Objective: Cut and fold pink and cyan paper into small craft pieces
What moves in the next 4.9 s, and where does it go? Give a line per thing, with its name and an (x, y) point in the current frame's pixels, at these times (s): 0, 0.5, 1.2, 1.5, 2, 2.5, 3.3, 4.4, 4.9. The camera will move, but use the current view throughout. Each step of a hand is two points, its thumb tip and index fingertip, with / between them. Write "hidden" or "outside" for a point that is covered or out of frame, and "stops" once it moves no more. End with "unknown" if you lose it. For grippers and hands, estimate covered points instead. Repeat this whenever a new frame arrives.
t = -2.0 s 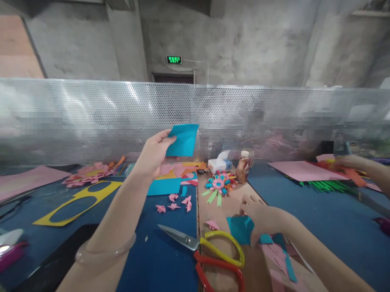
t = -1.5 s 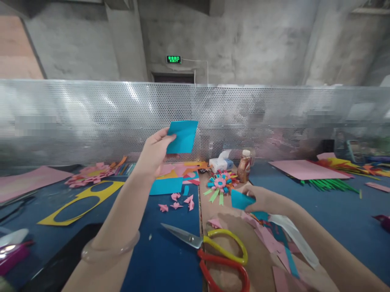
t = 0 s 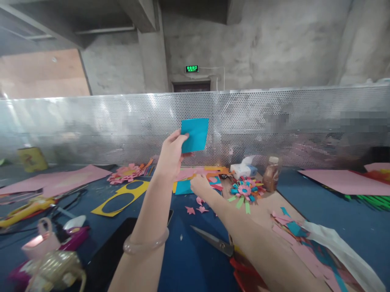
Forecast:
cyan paper square: (194, 135) (208, 150) (225, 156) (218, 153) (220, 154) (220, 156) (221, 156) stops
left hand: (190, 135)/(193, 130) (205, 144)/(209, 139) (216, 165)/(221, 144) (217, 151)/(222, 149) (218, 151)/(222, 150) (217, 153)/(218, 148) (218, 154)/(219, 148) (219, 155)/(221, 150) (218, 153)/(217, 150)
right hand: (187, 184)/(191, 184) (216, 148)/(210, 147) (231, 151)/(220, 146) (227, 154)/(215, 149) (224, 153)/(221, 146) (227, 152)/(224, 149) (229, 152)/(228, 148) (230, 152)/(228, 149) (235, 144)/(230, 143)

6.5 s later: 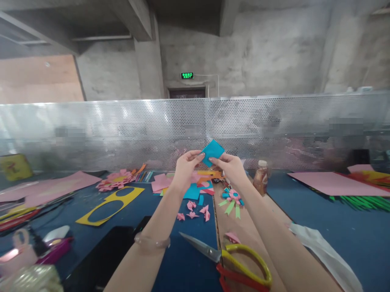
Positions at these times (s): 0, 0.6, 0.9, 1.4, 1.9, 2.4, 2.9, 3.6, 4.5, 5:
cyan paper square: (212, 152) (211, 153) (209, 154) (211, 154) (210, 157) (204, 171) (199, 167) (203, 166) (208, 161) (209, 160)
left hand: (205, 154)/(202, 153) (204, 156)/(201, 155) (203, 156)/(201, 154) (204, 156)/(202, 155) (206, 157)/(204, 156) (206, 158)/(205, 159) (201, 155)/(200, 156) (202, 153)/(201, 155) (207, 154)/(208, 152) (212, 160)/(211, 161)
right hand: (211, 159)/(211, 160) (214, 152)/(214, 159) (214, 152)/(214, 156) (221, 149)/(217, 153) (218, 153)/(215, 160) (208, 163)/(211, 173) (203, 171)/(207, 180) (209, 176)/(214, 184) (203, 170)/(204, 156) (208, 168)/(205, 157)

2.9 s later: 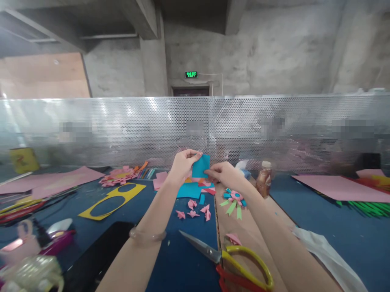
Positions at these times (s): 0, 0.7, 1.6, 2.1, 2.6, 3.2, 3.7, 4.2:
cyan paper square: (201, 166) (206, 165) (211, 160) (212, 160) (216, 163) (201, 159) (205, 162) (206, 170)
left hand: (204, 153)/(202, 155) (204, 152)/(203, 154) (210, 153)/(211, 151) (215, 159)/(213, 160) (210, 161)/(207, 163) (194, 157)/(189, 157) (197, 158)/(194, 157) (200, 164)/(198, 162)
right hand: (206, 170)/(209, 180) (211, 176)/(216, 183) (206, 169)/(206, 155) (210, 167)/(207, 156) (224, 163)/(219, 160) (220, 179)/(215, 176) (241, 279)/(241, 266) unknown

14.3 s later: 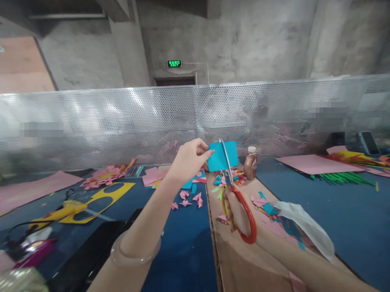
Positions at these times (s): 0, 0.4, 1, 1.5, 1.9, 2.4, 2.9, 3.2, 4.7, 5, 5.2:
cyan paper square: (217, 157) (197, 142) (205, 162) (198, 173) (191, 182) (189, 179) (215, 191) (220, 215) (226, 219) (234, 217) (235, 217)
small cyan paper rectangle: hidden hidden hidden (263, 242) (263, 242) (260, 223) (236, 212) (238, 221) hidden (228, 235) (228, 235)
left hand: (215, 151)/(209, 154) (195, 136)/(191, 140) (203, 155)/(203, 154) (197, 171)/(195, 168) (190, 178)/(190, 176) (188, 173)/(186, 170) (212, 185)/(212, 181) (212, 202)/(216, 202) (221, 204)/(218, 208) (231, 221)/(232, 212) (234, 227)/(233, 212)

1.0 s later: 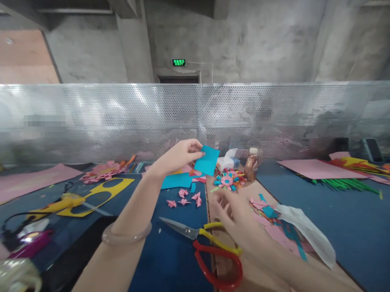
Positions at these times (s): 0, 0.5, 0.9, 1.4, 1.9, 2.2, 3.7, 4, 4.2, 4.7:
cyan paper square: (207, 161) (199, 172) (191, 180) (189, 177) (215, 191) (219, 215) (225, 219) (234, 218) stops
small cyan paper rectangle: hidden (262, 245) (262, 245) (260, 225) (236, 213) (237, 222) hidden (227, 236) stops
left hand: (205, 153)/(205, 153) (198, 170)/(196, 167) (190, 177)/(190, 174) (189, 171)/(187, 169) (212, 185)/(212, 180) (212, 202)/(216, 202) (221, 204)/(217, 209) (230, 222)/(232, 212) (233, 229)/(233, 212) (229, 221)/(224, 207)
right hand: (215, 203)/(216, 199) (231, 199)/(226, 185) (262, 253)/(243, 229) (254, 222)/(254, 220) (232, 210)/(227, 185) (232, 208)/(228, 192) unknown

